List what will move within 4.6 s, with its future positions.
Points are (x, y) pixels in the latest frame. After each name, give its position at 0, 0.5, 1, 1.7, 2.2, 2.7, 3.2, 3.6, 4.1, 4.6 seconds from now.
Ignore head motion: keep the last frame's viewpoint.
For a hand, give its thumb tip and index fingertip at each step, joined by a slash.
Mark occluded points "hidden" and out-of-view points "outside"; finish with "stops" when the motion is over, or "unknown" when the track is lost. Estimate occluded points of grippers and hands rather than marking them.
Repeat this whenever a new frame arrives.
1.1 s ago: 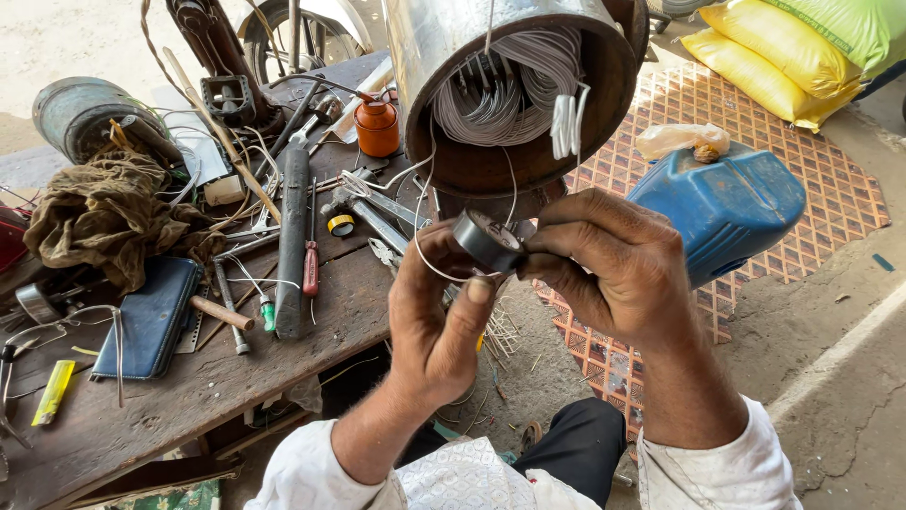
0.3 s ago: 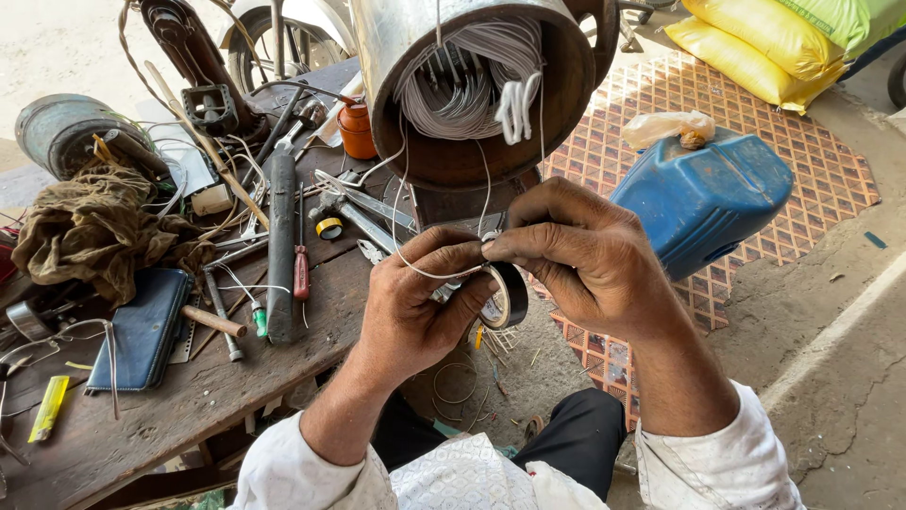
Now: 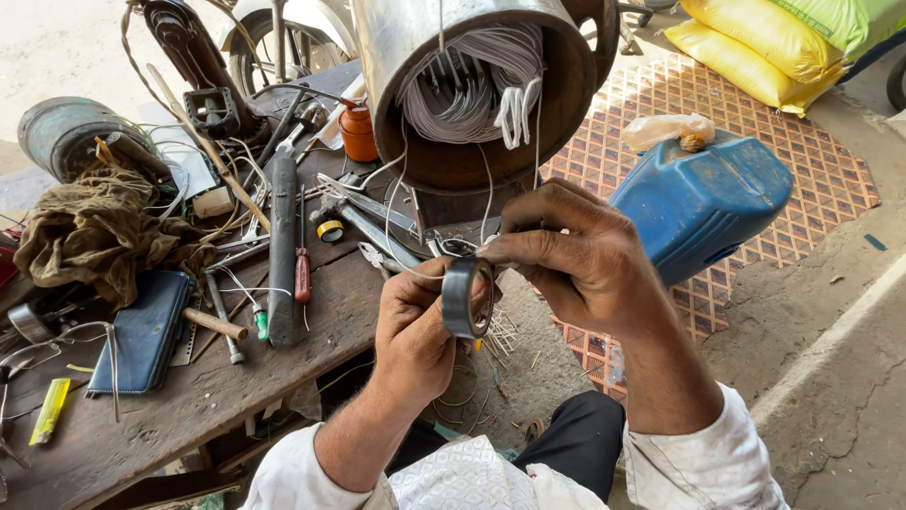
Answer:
black electrical tape roll: (467, 296) (482, 225) (468, 271) (468, 295) (476, 248) (501, 309) (476, 300) (487, 233) (505, 314) (482, 275)
left hand: (469, 292)/(486, 291) (470, 286)/(455, 251) (464, 276)/(464, 231) (463, 286)/(484, 289) (467, 294)/(456, 214) (489, 297)/(487, 267) (464, 288)/(484, 284) (473, 295)/(456, 204) (487, 301)/(493, 269) (450, 276)/(455, 267)
right hand: (504, 270)/(490, 247) (495, 253)/(511, 229) (507, 260)/(513, 243) (492, 283)/(492, 252) (482, 267)/(511, 250) (508, 281)/(501, 263) (497, 294)/(502, 258) (494, 272)/(509, 251) (514, 285)/(506, 264) (494, 293)/(516, 255)

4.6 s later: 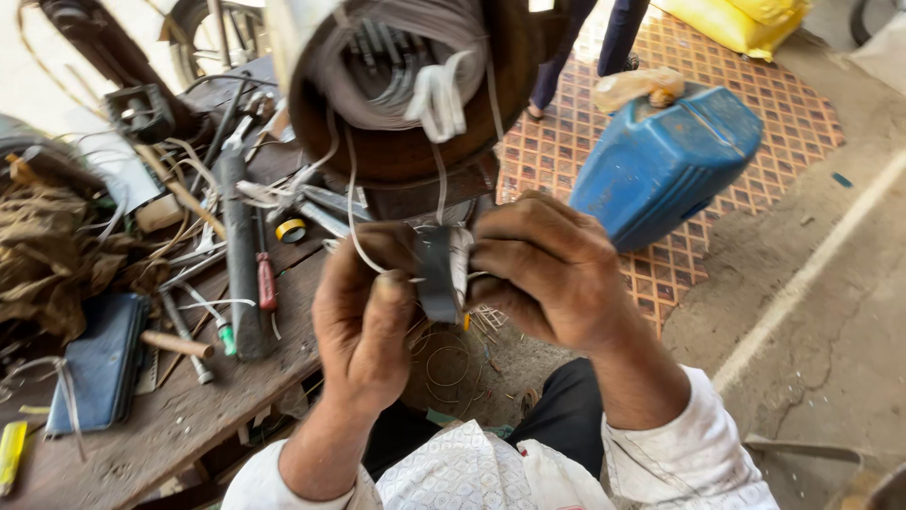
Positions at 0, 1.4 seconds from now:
black electrical tape roll: (442, 273) (436, 241)
left hand: (406, 279)/(413, 266) (420, 291)/(416, 235)
right hand: (456, 292)/(476, 248) (432, 288)/(473, 267)

